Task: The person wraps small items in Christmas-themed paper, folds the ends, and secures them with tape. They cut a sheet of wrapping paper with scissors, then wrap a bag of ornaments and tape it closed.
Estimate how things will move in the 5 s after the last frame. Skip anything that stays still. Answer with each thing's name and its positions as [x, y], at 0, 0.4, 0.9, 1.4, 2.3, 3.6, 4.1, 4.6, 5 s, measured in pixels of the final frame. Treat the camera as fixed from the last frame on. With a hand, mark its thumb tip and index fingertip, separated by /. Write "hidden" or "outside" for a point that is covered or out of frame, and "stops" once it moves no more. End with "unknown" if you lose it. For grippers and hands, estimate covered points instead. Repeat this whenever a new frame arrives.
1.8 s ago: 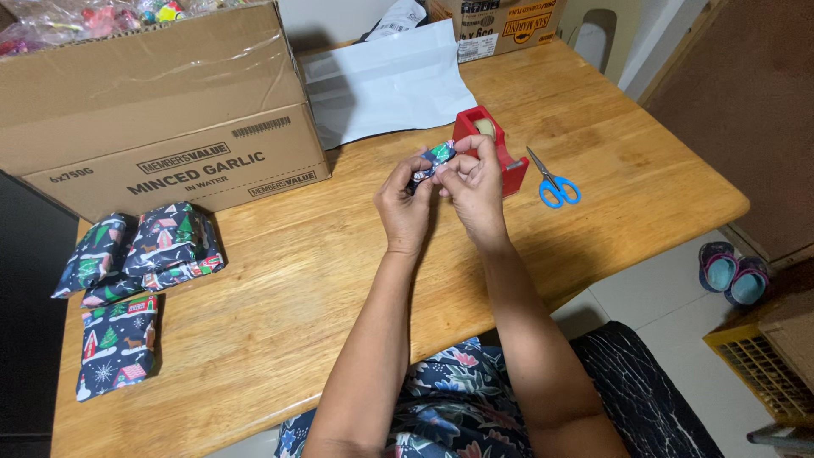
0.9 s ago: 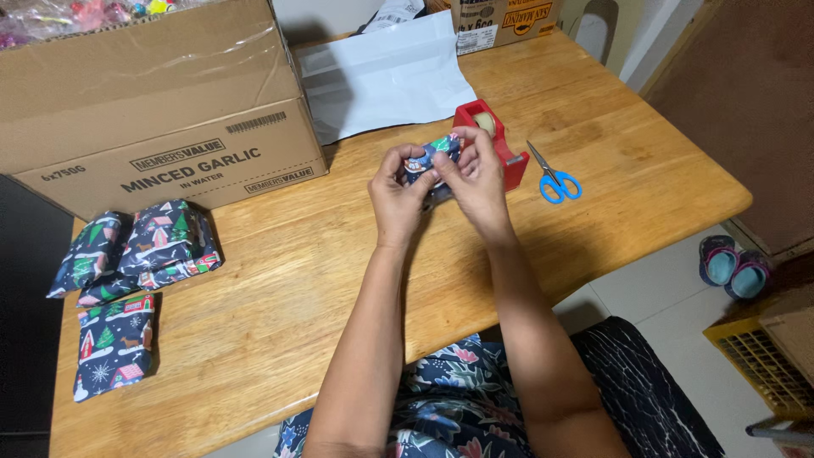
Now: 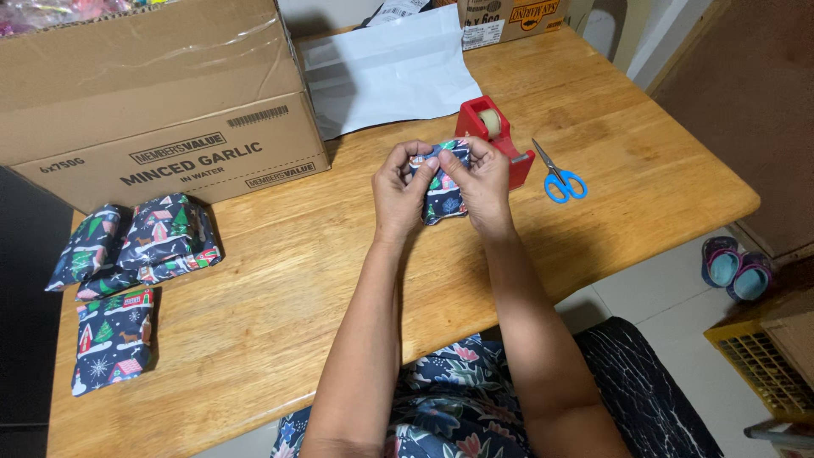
small gift wrapped in navy Christmas paper: [443, 183] [441, 186] [436, 183] [418, 168] [423, 159] [430, 192] [394, 177] [387, 189] [382, 193]
left hand: [435, 159]/[430, 150] [431, 160]/[427, 149] [424, 160]/[415, 144] [359, 141]/[382, 128] [420, 171]/[403, 136] [444, 195]/[435, 163] [378, 147]/[388, 154] [396, 157]/[373, 147] [369, 143]/[369, 154]
right hand: [442, 150]/[444, 146] [444, 156]/[448, 139] [452, 165]/[460, 126] [426, 183]/[421, 157] [450, 149]/[451, 127] [457, 131]/[453, 169] [399, 165]/[401, 169] [383, 184]/[397, 178] [392, 176]/[395, 186]

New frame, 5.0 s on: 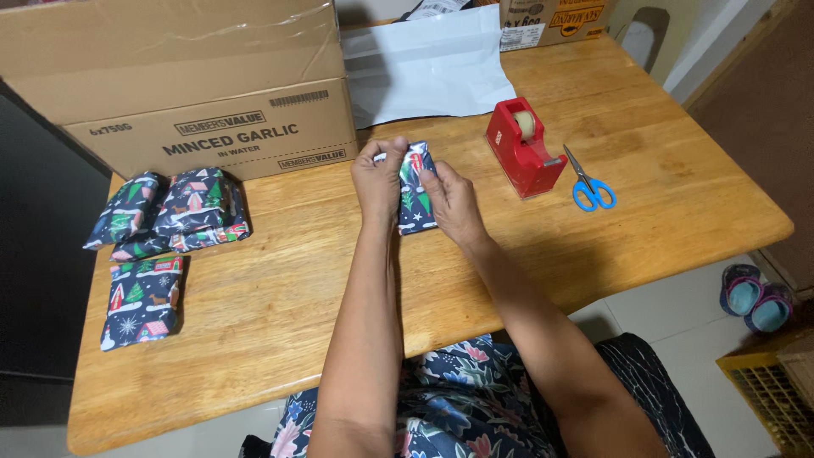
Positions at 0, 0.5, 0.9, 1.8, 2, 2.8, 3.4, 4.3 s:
small gift wrapped in navy Christmas paper: [412, 188] [409, 187] [382, 191] [198, 256] [171, 276] [208, 270] [212, 287] [212, 287]
left hand: [404, 138]/[402, 149] [324, 159]/[381, 134] [349, 165]/[348, 152] [142, 290]/[74, 274] [99, 307]/[77, 295] [172, 305]/[164, 306] [370, 185]/[368, 177] [405, 162]/[407, 139]
right hand: [423, 173]/[424, 183] [448, 164]/[416, 178] [389, 173]/[383, 184] [205, 245]/[225, 208] [176, 264]/[192, 249] [210, 255]/[213, 246] [376, 165]/[377, 160] [416, 129]/[423, 99]

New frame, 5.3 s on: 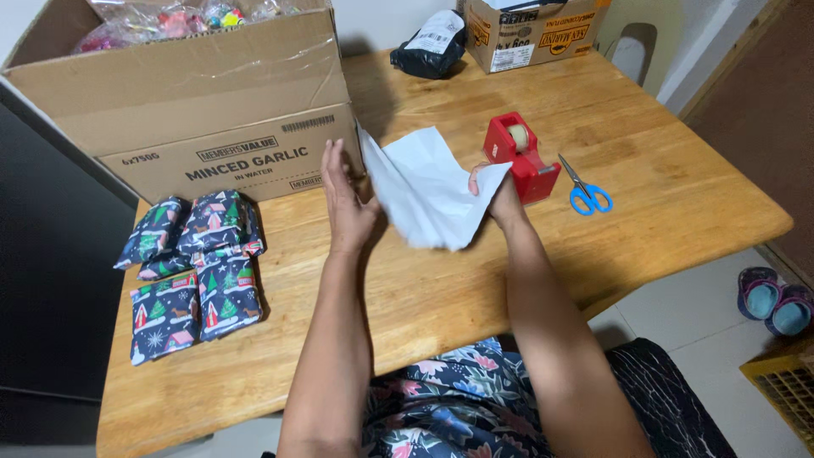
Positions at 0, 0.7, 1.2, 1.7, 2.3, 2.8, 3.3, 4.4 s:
sheet of Christmas wrapping paper: [432, 191] [413, 203] [396, 222] [399, 224] [401, 244] [406, 227] [406, 218] [399, 223]
left hand: [383, 184]/[338, 134] [373, 250]/[365, 237] [362, 251]/[348, 268] [365, 250]/[327, 189] [381, 231]/[356, 217] [384, 210]/[368, 197] [388, 204]/[388, 207] [371, 213]/[364, 219]
right hand: [475, 180]/[478, 193] [483, 210]/[481, 211] [466, 205]/[472, 204] [454, 201]/[460, 196] [424, 176]/[430, 172] [394, 163]/[401, 145] [379, 146]/[387, 150] [367, 212]/[365, 181]

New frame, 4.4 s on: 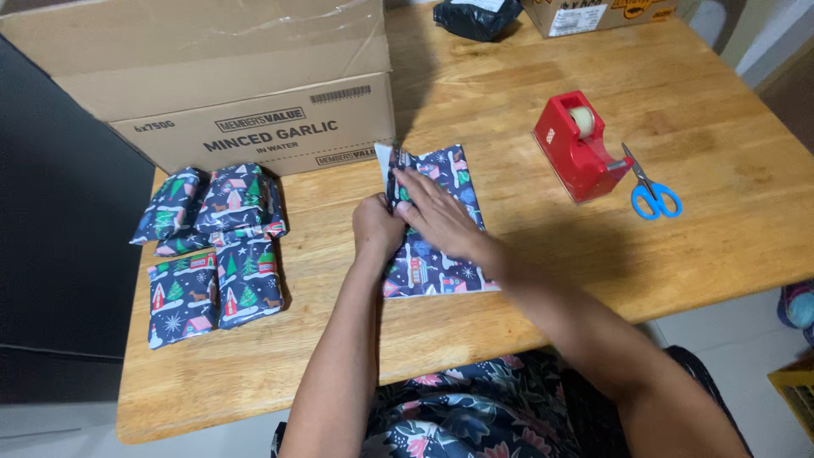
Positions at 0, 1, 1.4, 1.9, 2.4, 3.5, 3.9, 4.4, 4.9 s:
left hand: [404, 205]/[396, 211] [396, 197]/[380, 175] [443, 195]/[422, 165] [441, 196]/[419, 164] [473, 237]/[472, 207] [473, 263]/[481, 232] [480, 214]/[461, 173] [485, 227]/[457, 178] [489, 244]/[478, 201]
right hand: [402, 207]/[401, 171] [424, 227]/[430, 181] [420, 225]/[434, 175] [444, 217]/[448, 176] [478, 195]/[457, 177] [470, 196]/[455, 183] [465, 199]/[458, 177] [457, 172]/[467, 147] [466, 162]/[474, 159]

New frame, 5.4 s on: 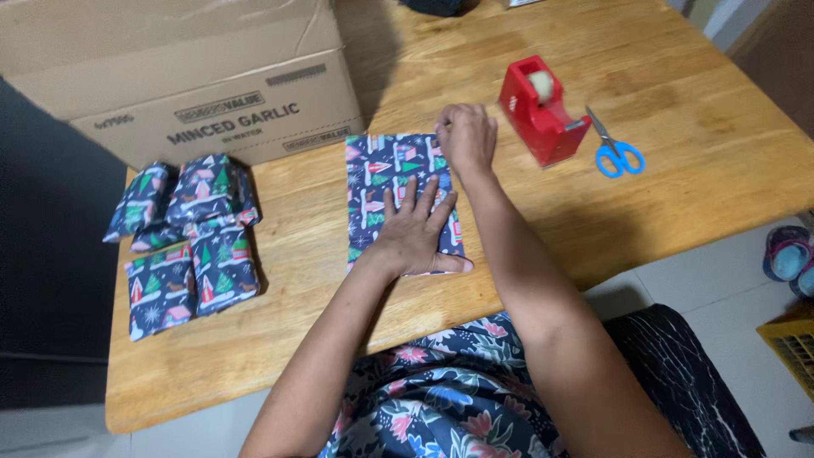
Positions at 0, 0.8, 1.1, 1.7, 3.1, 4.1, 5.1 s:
sheet of Christmas wrapping paper: [403, 204] [415, 204] [415, 204] [407, 210] [31, 282] outside outside
blue-handled scissors: [610, 146] [602, 144] [626, 145] [462, 186] [107, 281] [71, 280] outside
left hand: [469, 276]/[451, 193] [576, 176]/[593, 162] [523, 168]/[534, 156] [414, 181]/[385, 154] [14, 244]/[45, 227] outside outside
right hand: [439, 125]/[442, 124] [594, 154]/[609, 134] [616, 146]/[641, 138] [454, 170]/[463, 179] [65, 233]/[72, 216] [77, 286]/[54, 274] outside

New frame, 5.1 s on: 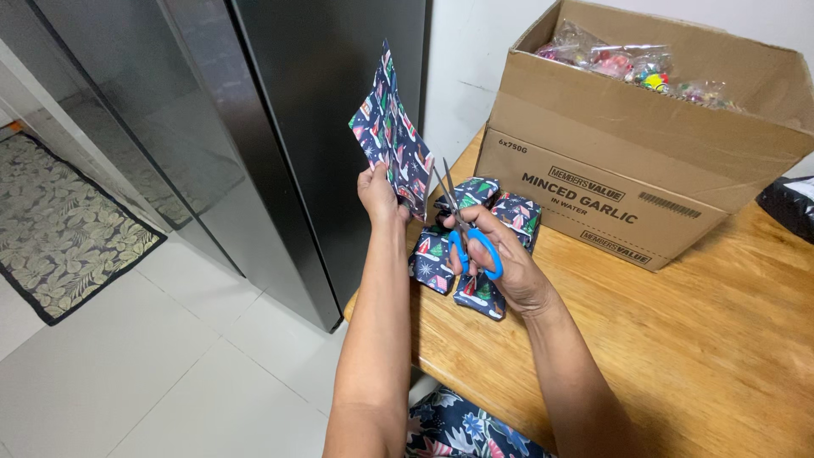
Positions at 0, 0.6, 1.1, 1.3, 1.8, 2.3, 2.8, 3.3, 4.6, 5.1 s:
sheet of Christmas wrapping paper: [393, 140] [396, 138] [388, 126] [386, 121] [398, 126] [397, 126] [402, 127] [416, 132] [427, 138] [439, 144]
blue-handled scissors: [463, 229] [462, 228] [460, 231] [458, 234] [463, 230] [468, 226] [476, 222] [485, 220] [485, 215] [492, 206]
left hand: [379, 162]/[383, 162] [382, 163]/[385, 165] [368, 152]/[377, 156] [369, 150]/[377, 153] [377, 150]/[382, 153] [375, 152]/[382, 155] [378, 149]/[384, 153] [396, 152]/[396, 154] [409, 157]/[407, 153] [418, 161]/[413, 152]
right hand: [471, 243]/[445, 224] [470, 245]/[447, 224] [467, 250]/[445, 227] [456, 253]/[445, 231] [460, 248]/[450, 228] [473, 241]/[454, 222] [478, 233]/[467, 204] [496, 224]/[470, 208] [504, 218]/[475, 202] [511, 210]/[487, 196]

